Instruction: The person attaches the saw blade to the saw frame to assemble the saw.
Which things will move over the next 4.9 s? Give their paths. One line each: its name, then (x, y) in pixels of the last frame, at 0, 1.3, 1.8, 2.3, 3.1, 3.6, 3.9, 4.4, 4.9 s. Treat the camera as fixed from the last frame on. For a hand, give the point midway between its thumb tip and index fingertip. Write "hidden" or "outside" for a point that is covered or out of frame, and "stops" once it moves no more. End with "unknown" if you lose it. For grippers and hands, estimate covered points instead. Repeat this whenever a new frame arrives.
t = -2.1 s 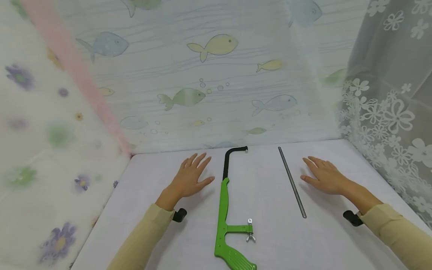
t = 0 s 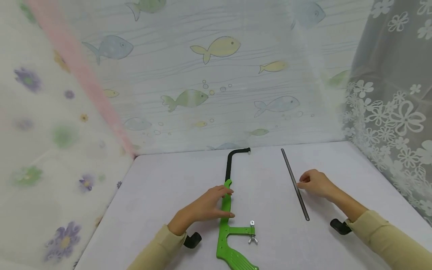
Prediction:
thin gray metal saw blade: (295, 184) (299, 186) (298, 186) (298, 186) (299, 186) (295, 185) (289, 187) (282, 190) (274, 188)
left hand: (232, 204) (250, 236) (250, 239) stops
right hand: (297, 184) (302, 187) (301, 187) (301, 187) (299, 189) (294, 188) (289, 191) (281, 193) (272, 191)

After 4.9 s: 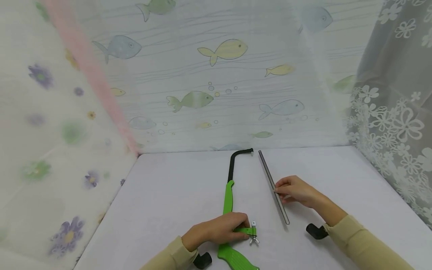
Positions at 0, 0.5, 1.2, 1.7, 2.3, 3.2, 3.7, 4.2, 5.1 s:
thin gray metal saw blade: (273, 187) (268, 185) (266, 185) (266, 185) (265, 186) (259, 188) (256, 187) (254, 187) (252, 188)
right hand: (272, 190) (267, 188) (265, 188) (264, 189) (264, 192) (258, 194) (255, 194) stops

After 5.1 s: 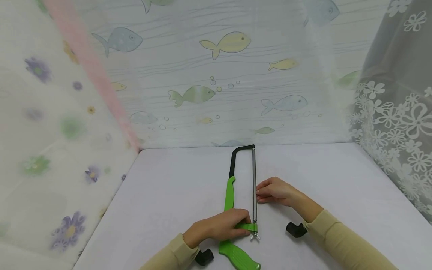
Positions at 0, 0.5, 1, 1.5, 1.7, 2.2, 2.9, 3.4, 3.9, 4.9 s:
right hand: (253, 192) (254, 193) (253, 193) (254, 196) (256, 204) (260, 231) (260, 242) stops

